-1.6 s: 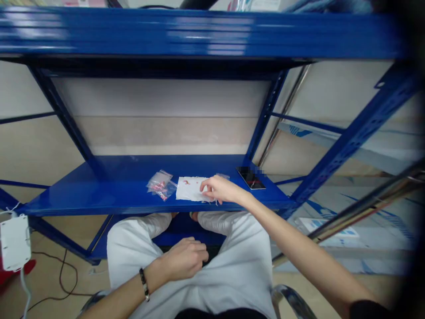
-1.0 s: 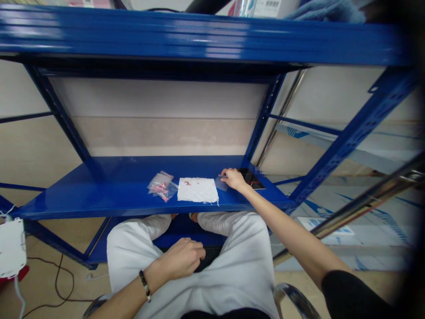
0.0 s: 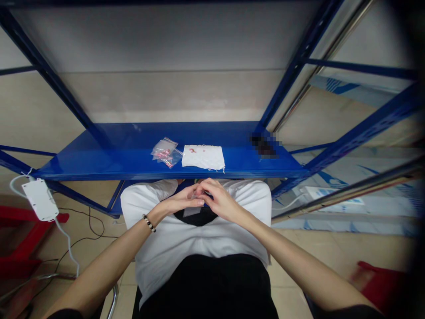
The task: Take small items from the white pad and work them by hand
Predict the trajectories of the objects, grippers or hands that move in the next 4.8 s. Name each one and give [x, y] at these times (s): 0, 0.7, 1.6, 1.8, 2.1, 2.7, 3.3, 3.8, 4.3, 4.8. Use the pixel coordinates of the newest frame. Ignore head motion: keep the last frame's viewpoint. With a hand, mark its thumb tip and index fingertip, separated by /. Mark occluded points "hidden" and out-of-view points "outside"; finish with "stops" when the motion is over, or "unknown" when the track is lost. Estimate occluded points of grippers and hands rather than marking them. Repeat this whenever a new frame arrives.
small clear zip bag: [193, 205] [196, 198] [193, 197] [186, 191] [184, 184] [184, 190] [187, 190] [191, 195] [187, 198] [183, 197]
tiny pale pink piece: [203, 151] [203, 151] [203, 151] [203, 151] [203, 151] [205, 148] [198, 185] hidden hidden hidden
left hand: [204, 202]/[208, 194] [197, 202]/[202, 198] [191, 196]/[192, 196] [188, 189]/[188, 191] [191, 185]/[189, 184] [193, 182]/[187, 179] [200, 194]/[195, 192] [205, 198]/[202, 196] [198, 187]/[201, 186] [199, 188]/[194, 187]
right hand: [201, 194]/[200, 197] [202, 205]/[189, 204] [203, 206]/[188, 199] [205, 201]/[190, 197] [211, 161]/[204, 159] [207, 148]/[204, 149] [201, 186]/[199, 187] [201, 186]/[199, 191] [206, 156]/[202, 155] [198, 150]/[197, 151]

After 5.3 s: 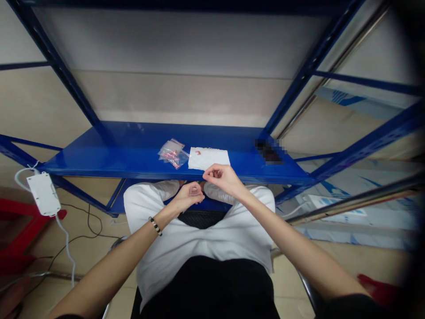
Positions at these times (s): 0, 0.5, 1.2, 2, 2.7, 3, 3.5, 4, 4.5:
small clear zip bag: [193, 193] [199, 201] [196, 207] [193, 201] [191, 200] [190, 202] [196, 199] [201, 203] [199, 199]
tiny red piece: [203, 176] [206, 193] hidden hidden hidden hidden hidden hidden hidden
tiny pink-red piece: hidden [199, 155] [199, 155] [197, 151] [198, 151] [198, 151] [207, 186] [205, 196] hidden
left hand: [207, 197]/[200, 194] [213, 206]/[211, 200] [213, 201]/[210, 198] [209, 193]/[206, 192] [206, 192]/[204, 191] [206, 193]/[204, 191] [207, 202]/[205, 198] [214, 208]/[215, 201] [217, 205]/[210, 202]
right hand: [205, 177]/[205, 177] [207, 192]/[205, 193] [212, 185]/[207, 189] [200, 153]/[197, 153] [201, 153]/[198, 154] [200, 151]/[198, 152] [209, 185]/[208, 185] [206, 195]/[206, 194] [214, 186]/[208, 182]

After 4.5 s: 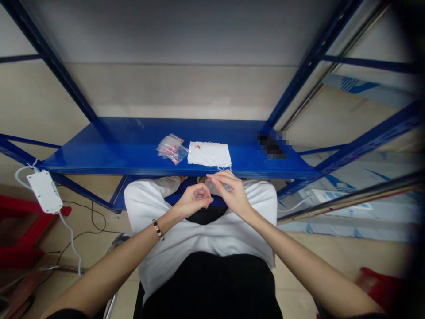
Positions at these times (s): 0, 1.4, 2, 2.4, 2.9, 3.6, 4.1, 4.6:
small clear zip bag: [199, 195] [187, 193] [189, 194] [195, 200] [199, 199] [199, 197] [199, 197] [192, 198]
tiny pink-red piece: [198, 147] [194, 143] [194, 136] [197, 176] [200, 192] [199, 193] hidden hidden
left hand: [218, 201]/[211, 198] [192, 174]/[196, 180] [195, 176]/[198, 182] [209, 190]/[207, 192] [215, 199]/[209, 203] [216, 199]/[210, 200] [216, 198]/[212, 197] [210, 188]/[207, 191]
right hand: [215, 181]/[208, 178] [199, 145]/[195, 147] [196, 136]/[195, 131] [198, 175]/[199, 170] [200, 190]/[201, 190] [202, 192]/[200, 192] [203, 191]/[201, 191] [207, 144]/[204, 142]

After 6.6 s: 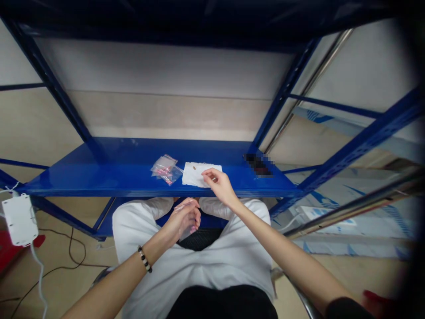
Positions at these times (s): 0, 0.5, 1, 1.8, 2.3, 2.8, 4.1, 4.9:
small clear zip bag: [188, 224] [185, 222] [185, 218] [194, 221] [194, 222] [197, 218] [201, 216] [196, 213]
tiny reddish-brown piece: [194, 168] [194, 164] [191, 185] [202, 217] [198, 221] hidden hidden hidden
left hand: [197, 203]/[198, 207] [195, 200]/[195, 206] [201, 211]/[198, 209] [204, 223]/[202, 222] [206, 225]/[204, 223] [209, 226]/[211, 221] [199, 206]/[198, 211] [193, 202]/[193, 205]
right hand: [205, 176]/[202, 175] [197, 167]/[195, 166] [192, 181]/[193, 183] [204, 215]/[204, 217] [200, 221]/[197, 222] [205, 210]/[205, 212] [204, 209]/[204, 213] [206, 205]/[206, 208]

